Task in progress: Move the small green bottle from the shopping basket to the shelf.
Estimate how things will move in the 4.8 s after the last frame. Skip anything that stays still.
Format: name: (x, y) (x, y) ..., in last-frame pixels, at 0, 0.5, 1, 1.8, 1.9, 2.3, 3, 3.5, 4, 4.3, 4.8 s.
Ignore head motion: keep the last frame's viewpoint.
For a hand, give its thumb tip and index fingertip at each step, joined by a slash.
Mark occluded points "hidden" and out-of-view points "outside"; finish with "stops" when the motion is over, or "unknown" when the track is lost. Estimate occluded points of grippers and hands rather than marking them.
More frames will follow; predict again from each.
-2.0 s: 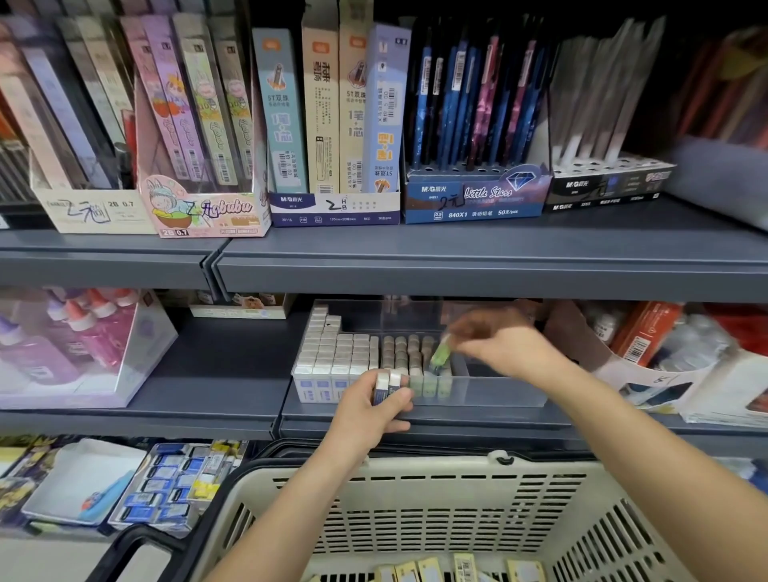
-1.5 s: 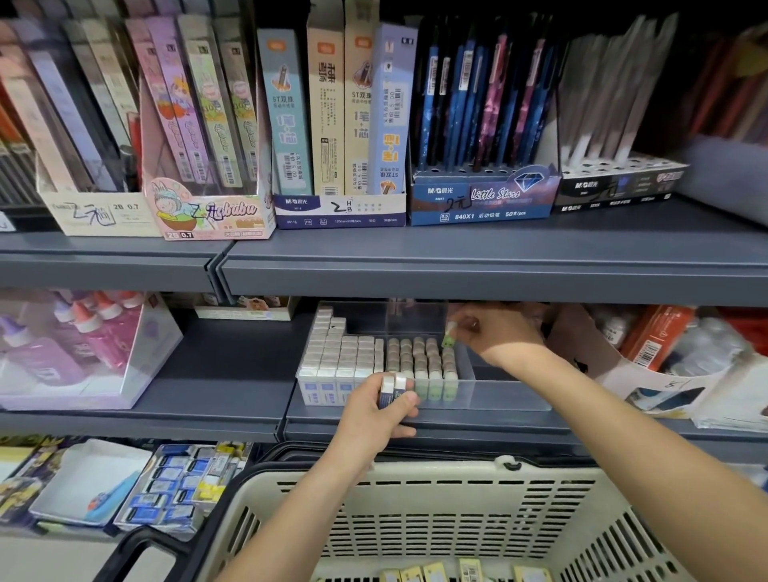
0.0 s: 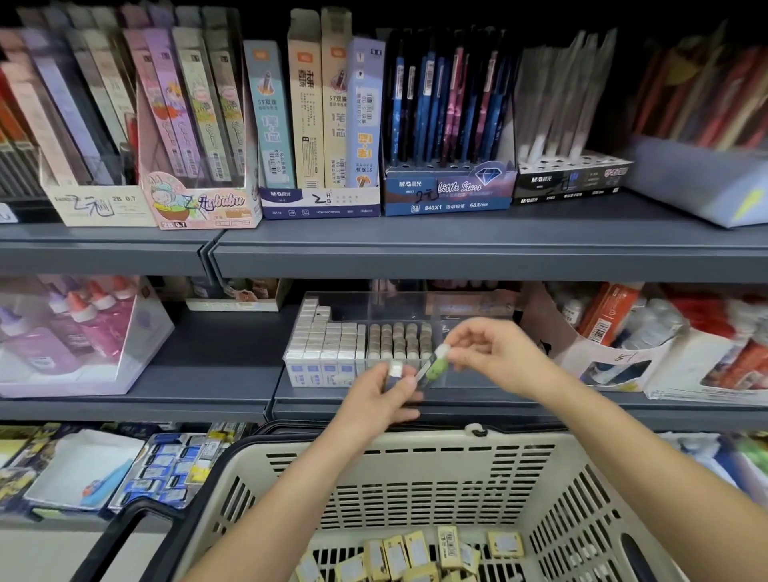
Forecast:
small green bottle: (436, 366) (441, 345) (439, 365) stops
small green bottle: (395, 373) (380, 370) (396, 356) (445, 316) (442, 318) (440, 332) hidden hidden hidden hidden hidden
left hand: (413, 377)/(418, 373) (383, 368)/(387, 363) (393, 363)/(396, 352) (393, 372)/(394, 358) (390, 374)/(391, 360) (391, 375)/(393, 364) (391, 376)/(393, 367) (390, 376)/(393, 368) (391, 376)/(393, 369) (391, 376)/(394, 368) (400, 507)/(405, 491)
right hand: (441, 356)/(444, 352) (439, 330)/(441, 329) (434, 349)/(435, 351) (445, 308)/(448, 312) (443, 310)/(445, 311) (440, 321)/(438, 320) (438, 344)/(438, 352) (421, 317)/(439, 323) (422, 320)/(437, 337) (425, 321)/(433, 334) (426, 511)/(422, 509)

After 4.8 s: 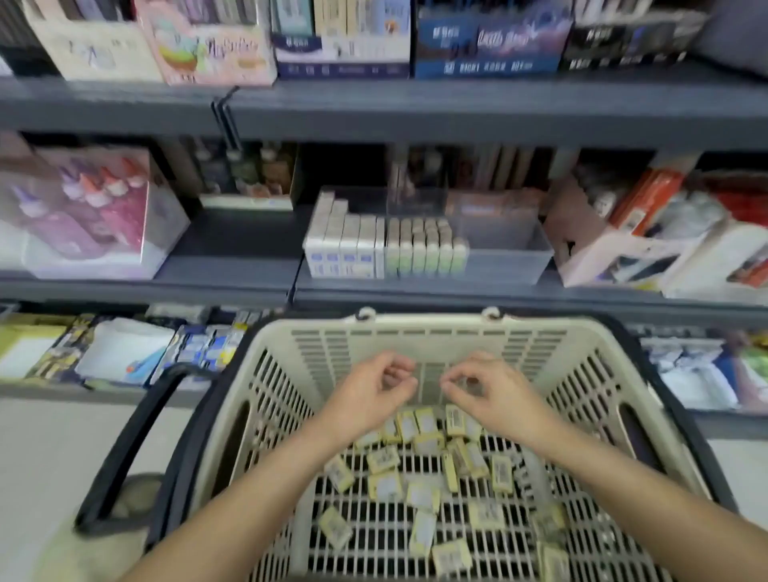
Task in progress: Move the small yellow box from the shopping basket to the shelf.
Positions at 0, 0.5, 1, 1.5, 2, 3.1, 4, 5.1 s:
bunch of small yellow boxes: hidden hidden hidden hidden (401, 455) (401, 445) (402, 432) (422, 272)
left hand: (416, 379)/(421, 367) (386, 431)/(382, 425) (384, 459)/(388, 445) (383, 476)/(377, 463) (415, 418)/(429, 442) (424, 451)/(415, 433) (425, 432)/(405, 420) (443, 281)/(424, 253)
right hand: (440, 384)/(436, 384) (436, 450)/(432, 430) (438, 471)/(429, 451) (425, 425)/(428, 439) (412, 438)/(410, 434) (441, 450)/(449, 431) (434, 422)/(433, 429) (499, 238)/(498, 230)

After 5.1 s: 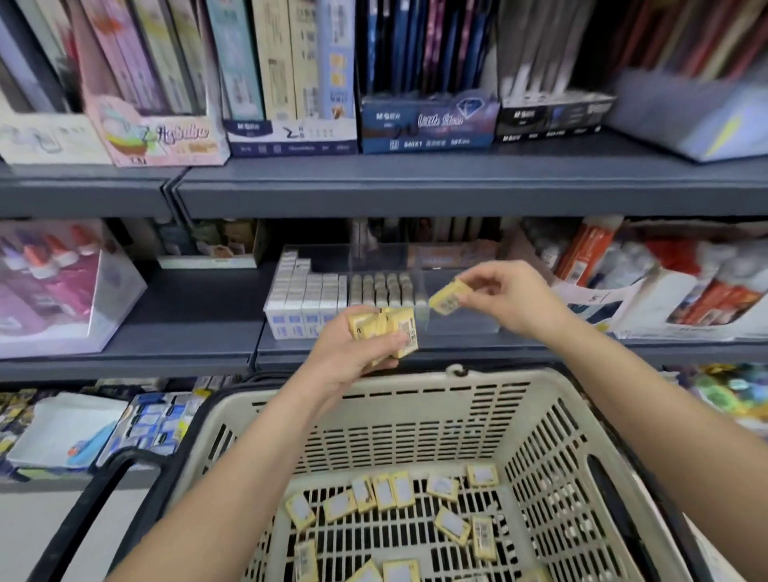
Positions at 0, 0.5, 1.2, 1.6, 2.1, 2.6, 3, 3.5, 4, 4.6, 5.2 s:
bunch of small yellow boxes: (384, 330) (390, 315) (398, 324) (395, 321) (392, 329) (400, 327) (397, 324) hidden hidden hidden hidden
small yellow box: (450, 298) (438, 319) stops
small yellow box: hidden hidden (450, 272) (438, 302) hidden hidden hidden hidden hidden hidden hidden
small yellow box: hidden hidden hidden (420, 323) (445, 279) (438, 299) hidden hidden hidden hidden hidden
small yellow box: hidden hidden hidden hidden hidden hidden (417, 329) (438, 278) (436, 293) hidden hidden
small yellow box: hidden hidden hidden hidden hidden hidden hidden (407, 322) (410, 319) (444, 269) (435, 272)
left hand: (405, 339)/(385, 311) (411, 325)/(392, 304) (418, 323)/(409, 310) (421, 326)/(409, 315) (406, 324)/(403, 310) (416, 323)/(408, 313) (413, 321)/(415, 313) (413, 330)/(415, 312) (409, 329)/(414, 309) (400, 317)/(402, 306) (361, 343)/(367, 335)
right hand: (457, 292)/(455, 283) (439, 295)/(436, 302) (452, 267)/(452, 261) (442, 287)/(434, 289) (454, 275)/(451, 266) (444, 277)/(431, 281) (424, 308)/(418, 308) (442, 262)/(439, 261) (441, 278)/(432, 277) (454, 259)/(448, 254) (438, 262)/(434, 260)

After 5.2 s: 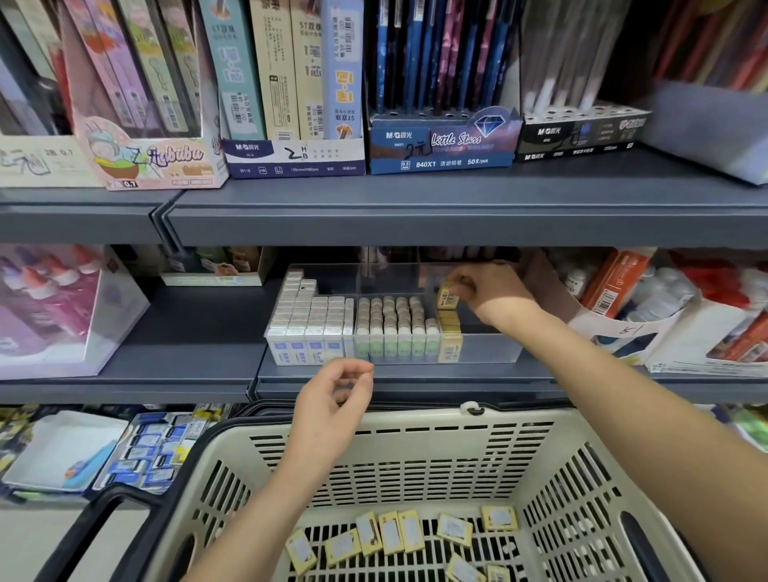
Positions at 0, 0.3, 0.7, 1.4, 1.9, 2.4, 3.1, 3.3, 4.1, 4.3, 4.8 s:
small yellow box: (448, 296) (447, 315) stops
bunch of small yellow boxes: hidden hidden hidden hidden (335, 512) (370, 524) (377, 531) (358, 528) (375, 530) (368, 534) (367, 525)
left hand: (366, 377)/(373, 370) (365, 380)/(372, 372) (385, 472)/(392, 459) (345, 552)/(344, 518) (343, 517)/(340, 503) (377, 509)/(399, 517) (402, 534)/(403, 528) (381, 529)/(383, 523) (397, 544)/(398, 530) (389, 551)/(388, 538) (392, 532)/(386, 514)
right hand: (451, 286)/(447, 283) (460, 306)/(451, 307) (453, 359)/(447, 359) (401, 555)/(389, 504) (388, 555)/(386, 511) (396, 514)/(388, 526) (407, 511)/(403, 513) outside/(423, 564) (396, 510)/(409, 516) outside outside/(408, 567)

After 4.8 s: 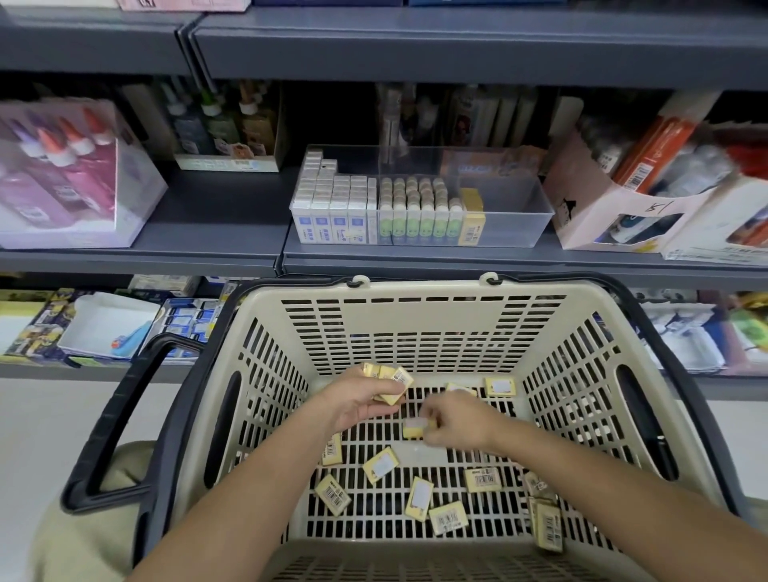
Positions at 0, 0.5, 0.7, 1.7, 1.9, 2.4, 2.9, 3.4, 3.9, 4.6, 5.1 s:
bunch of small yellow boxes: (386, 382) (412, 291) (418, 233) (432, 227) (432, 233) (438, 231) hidden hidden hidden hidden hidden
small yellow box: (415, 427) (470, 290) (507, 203) (495, 226) stops
small yellow box: hidden hidden hidden (472, 222) (512, 177) (494, 212) hidden hidden hidden hidden hidden
small yellow box: hidden hidden hidden hidden hidden hidden (423, 228) (438, 228) (453, 226) (490, 203) hidden
left hand: (408, 386)/(402, 376) (438, 301)/(431, 279) (443, 240)/(425, 220) (459, 224)/(453, 217) (444, 224)/(447, 219) (454, 224)/(451, 219) (446, 219)/(443, 220) (451, 233)/(457, 218) (457, 235)/(458, 223) (417, 313)/(424, 299) (363, 360)/(364, 354)
right hand: (422, 425)/(420, 416) (475, 293)/(471, 284) (510, 204)/(507, 192) (476, 208)/(474, 206) (528, 163)/(520, 154) (496, 188)/(486, 197) (494, 184)/(486, 181) (496, 195)/(481, 197) (459, 216)/(455, 215) (504, 189)/(487, 187) (423, 338)/(423, 342)

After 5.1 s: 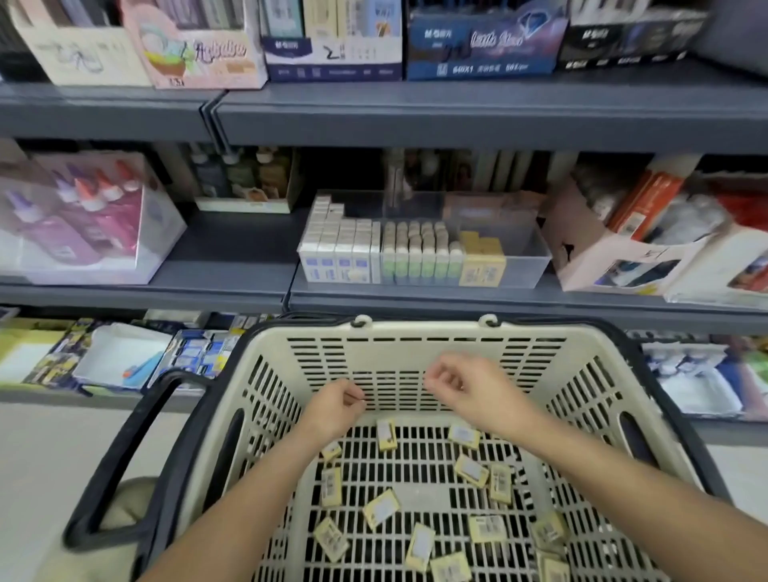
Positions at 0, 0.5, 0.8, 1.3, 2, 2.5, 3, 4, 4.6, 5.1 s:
bunch of small yellow boxes: hidden hidden hidden (387, 438) (354, 464) (346, 448) (371, 455) (361, 428) (358, 428) (366, 424)
small yellow box: (382, 509) (382, 509) (382, 509) (382, 509) (382, 509) (379, 509) (386, 448) hidden hidden hidden
small yellow box: (331, 486) (331, 486) (331, 486) (331, 486) (331, 486) (331, 486) (331, 486) (393, 464) (369, 431) (374, 425)
left hand: (365, 399)/(366, 393) (335, 458)/(342, 436) (343, 460)/(343, 444) (385, 416)/(400, 439) (370, 482)/(374, 462) (367, 455)/(362, 442) (388, 437)/(394, 446) (381, 431)/(376, 418) (376, 435)/(373, 421) (383, 429)/(380, 417)
right hand: (422, 380)/(422, 385) (398, 459)/(373, 433) (405, 458)/(402, 439) (405, 424)/(398, 421) (392, 520)/(369, 460) (390, 503)/(367, 483) (380, 441)/(386, 428) (401, 474)/(391, 453) (374, 502)/(381, 483) (351, 547)/(350, 513)

